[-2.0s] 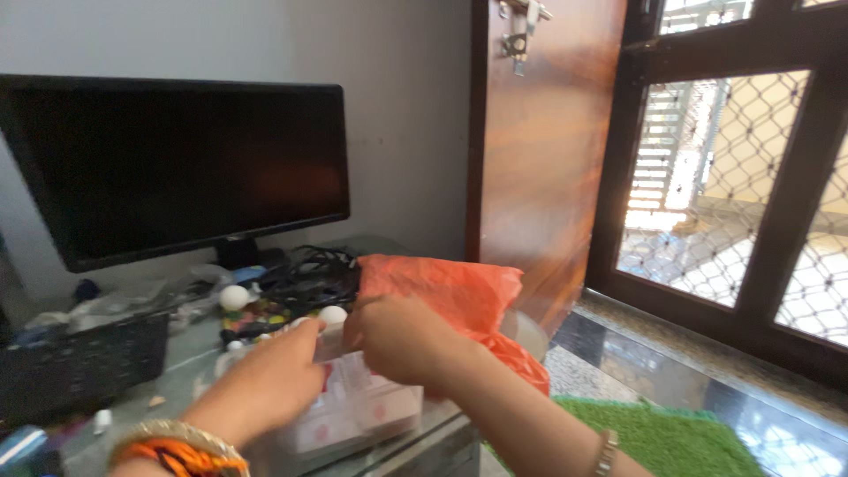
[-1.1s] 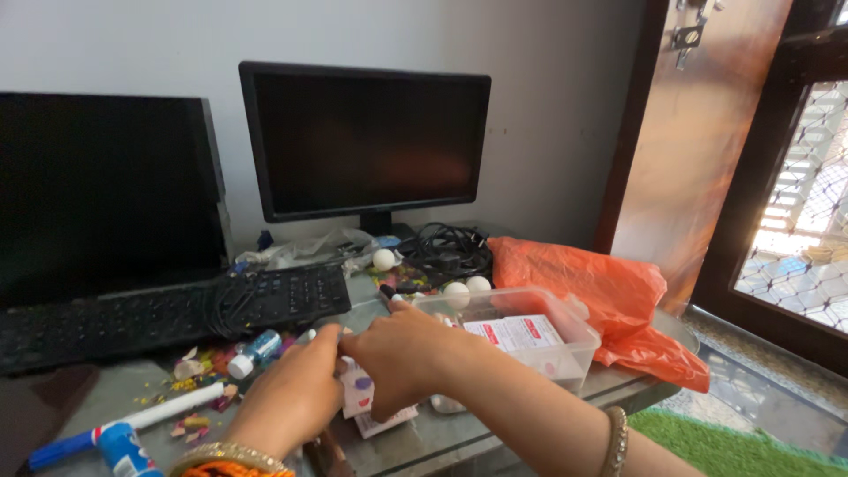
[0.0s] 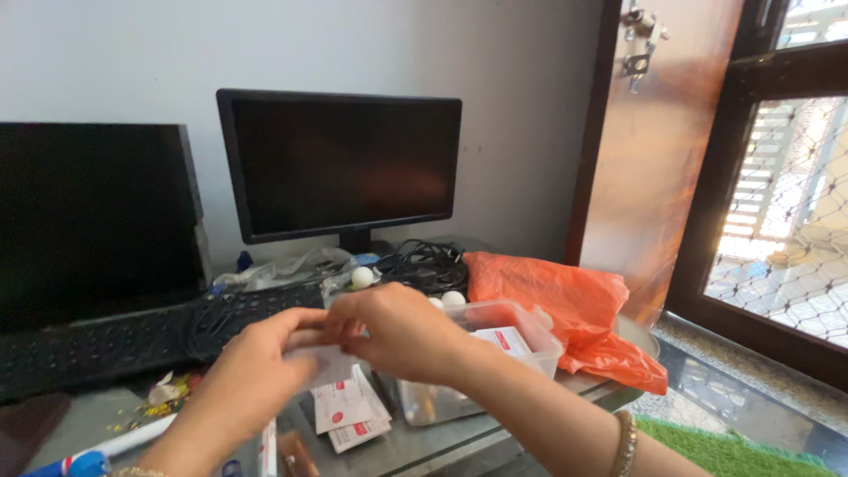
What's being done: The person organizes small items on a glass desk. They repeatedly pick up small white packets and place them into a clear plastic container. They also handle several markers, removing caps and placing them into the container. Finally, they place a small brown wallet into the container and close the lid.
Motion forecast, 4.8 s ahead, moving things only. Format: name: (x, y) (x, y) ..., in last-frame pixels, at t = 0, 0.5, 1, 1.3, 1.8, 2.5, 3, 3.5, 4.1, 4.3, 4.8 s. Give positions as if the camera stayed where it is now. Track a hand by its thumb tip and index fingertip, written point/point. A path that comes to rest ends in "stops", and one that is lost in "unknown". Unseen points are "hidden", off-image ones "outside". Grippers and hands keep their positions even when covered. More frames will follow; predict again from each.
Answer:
white card packet with purple stamp: (329, 363) (454, 278) (491, 325) (497, 341) hidden hidden hidden hidden hidden hidden hidden
white card packet with red logo: (341, 401) (341, 401) (341, 401) (341, 401) (341, 401) (339, 394) (331, 279) (318, 348) (478, 303) (473, 324) (477, 340)
left hand: (323, 358)/(333, 325) (334, 352)/(314, 351) (481, 346)/(479, 335) (471, 348)/(469, 344) (316, 381)/(306, 339) (301, 384)/(305, 343) (311, 367)/(314, 363) (318, 339)/(295, 343) (450, 325)/(450, 289) (442, 334)/(455, 311) (443, 338)/(451, 326)
right hand: (346, 347)/(334, 332) (479, 259)/(465, 254) (509, 313)/(481, 305) (508, 318)/(476, 310) (359, 390)/(327, 347) (336, 379)/(336, 370) (344, 261)/(342, 253) (380, 267)/(379, 255) (503, 286)/(509, 274) (495, 316)/(493, 310) (487, 328)/(486, 331)

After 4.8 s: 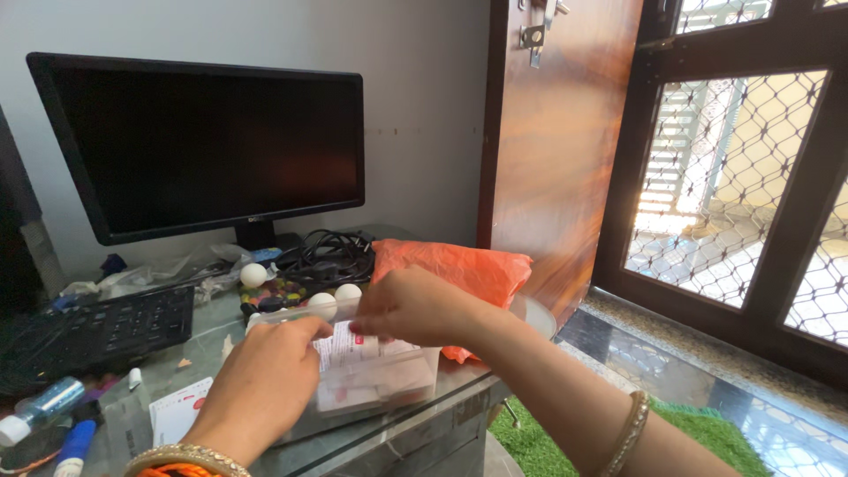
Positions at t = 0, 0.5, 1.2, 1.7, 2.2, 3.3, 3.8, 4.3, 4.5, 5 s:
white card packet with red logo: (183, 412) (183, 412) (171, 434) (163, 449) (163, 427) (144, 410) (187, 319) (356, 298) (383, 307) (393, 341)
left hand: (306, 348)/(324, 330) (308, 349)/(318, 342) (252, 335)/(253, 278) (125, 455)/(148, 370) (120, 437)/(138, 371) (105, 436)/(133, 395) (154, 284)/(203, 305) (345, 313)/(326, 265) (357, 318)/(334, 254) (374, 335)/(374, 304)
right hand: (363, 330)/(367, 332) (349, 365)/(345, 321) (272, 317)/(274, 282) outside/(144, 397) (197, 458)/(175, 409) (114, 397)/(142, 360) (170, 302)/(179, 287) (373, 278)/(366, 252) (405, 289)/(381, 249) (396, 326)/(408, 310)

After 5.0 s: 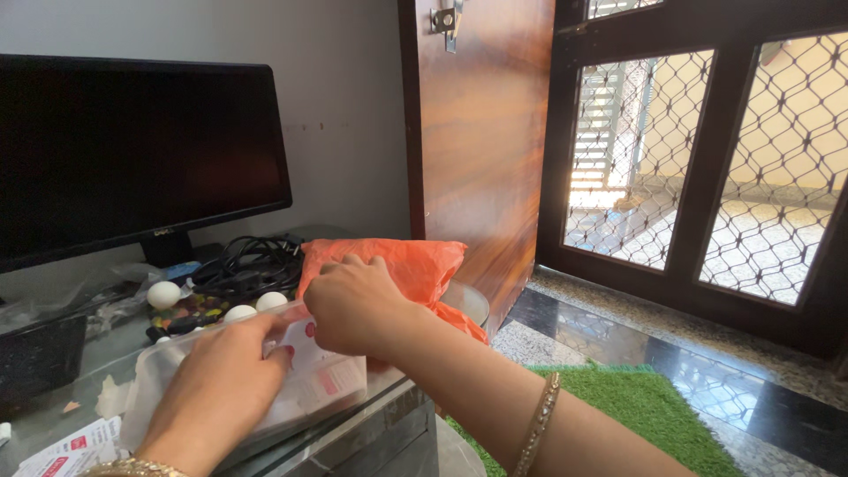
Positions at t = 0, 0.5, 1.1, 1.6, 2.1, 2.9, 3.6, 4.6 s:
white card packet with red logo: (309, 355) (306, 374) (301, 362) (301, 362) (301, 362) (301, 362) (301, 362) hidden
white card packet with red logo: hidden hidden hidden outside outside (1, 284) (205, 293) (259, 370)
left hand: (286, 351)/(288, 317) (252, 348)/(252, 298) (213, 331)/(213, 288) outside outside outside (204, 312)/(204, 310) (212, 386)/(234, 370)
right hand: (315, 337)/(329, 318) (327, 352)/(286, 372) (261, 319)/(212, 326) outside outside (81, 241)/(70, 232) (245, 269)/(260, 246) (280, 386)/(263, 343)

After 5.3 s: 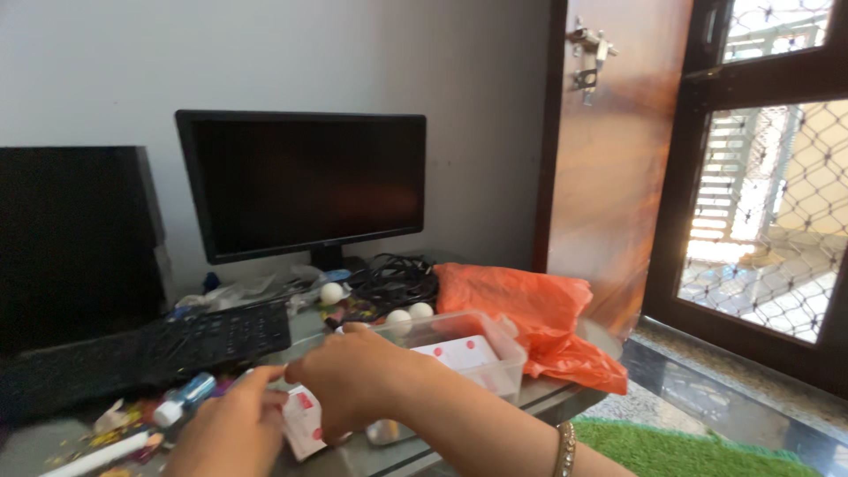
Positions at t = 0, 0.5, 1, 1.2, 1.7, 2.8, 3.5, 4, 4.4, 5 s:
white card packet with red logo: (302, 416) (288, 429) (288, 410) (297, 397) (285, 367) (256, 332) (313, 347) (463, 321) (466, 342) (460, 368)
left hand: (278, 403)/(281, 363) (272, 419)/(272, 380) (267, 434)/(272, 390) (269, 433)/(269, 388) (252, 419)/(253, 376) (227, 341)/(261, 332) (300, 323)/(319, 332) (421, 330)/(418, 306) (444, 341)/(442, 324) (422, 342)/(416, 312)
right hand: (338, 444)/(291, 384) (338, 457)/(281, 400) (327, 418)/(296, 407) (338, 385)/(304, 388) (290, 351)/(310, 339) (231, 470)/(236, 332) (349, 278)/(347, 282) (474, 298)/(465, 285) (485, 326)/(478, 326) (483, 348)/(449, 363)

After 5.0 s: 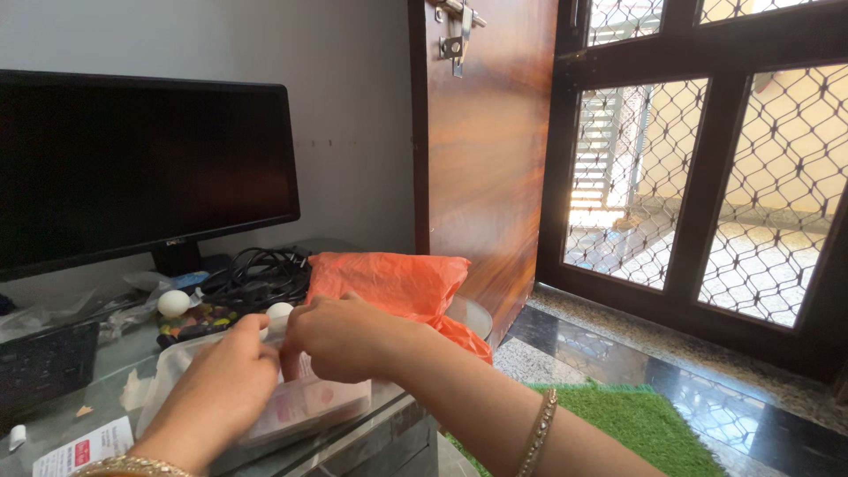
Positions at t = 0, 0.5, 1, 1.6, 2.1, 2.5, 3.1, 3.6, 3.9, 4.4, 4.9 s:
white card packet with red logo: (305, 386) (286, 371) (279, 374) (287, 374) (280, 371) (290, 369) (321, 358) stops
white card packet with red logo: (83, 452) (83, 452) (83, 452) (83, 452) (83, 452) (83, 452) (83, 452) outside outside (47, 427) (72, 368)
left hand: (260, 360)/(260, 320) (256, 352)/(234, 311) (244, 353)/(229, 314) (251, 361)/(238, 317) (258, 360)/(217, 321) (257, 360)/(222, 313) (19, 413)/(18, 382) outside outside outside outside
right hand: (332, 357)/(293, 381) (319, 355)/(290, 345) (310, 357)/(258, 340) (292, 341)/(272, 329) (289, 357)/(268, 352) (304, 348)/(284, 346) (101, 435)/(45, 396) outside outside outside (4, 350)/(49, 334)

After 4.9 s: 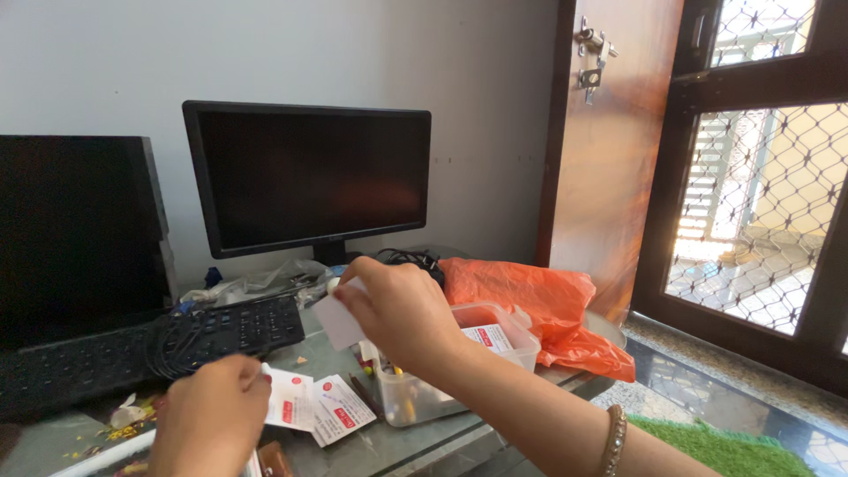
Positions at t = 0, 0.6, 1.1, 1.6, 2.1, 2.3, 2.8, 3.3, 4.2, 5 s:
white card packet with red logo: (341, 317) (357, 271) (279, 283) (280, 323) (340, 303) (354, 290) (457, 317) (448, 343) stops
white card packet with red logo: (288, 399) (302, 395) (302, 395) (302, 395) (302, 395) (302, 395) (302, 395) (302, 395) (302, 395) (280, 415)
left hand: (258, 386)/(247, 375) (293, 311)/(287, 318) (251, 278)/(297, 267) (245, 308)/(262, 307) (350, 290)/(300, 248) (381, 331)/(323, 268) (410, 340)/(405, 289) (434, 345)/(429, 318) (427, 338)/(425, 318) (262, 395)/(257, 365)
right hand: (336, 294)/(348, 289) (378, 258)/(361, 233) (288, 431)/(272, 287) (334, 408)/(330, 340) (351, 313)/(342, 320) (374, 296)/(359, 295) (485, 324)/(465, 279) (474, 353)/(473, 333) (455, 341)/(458, 337) (287, 460)/(300, 392)

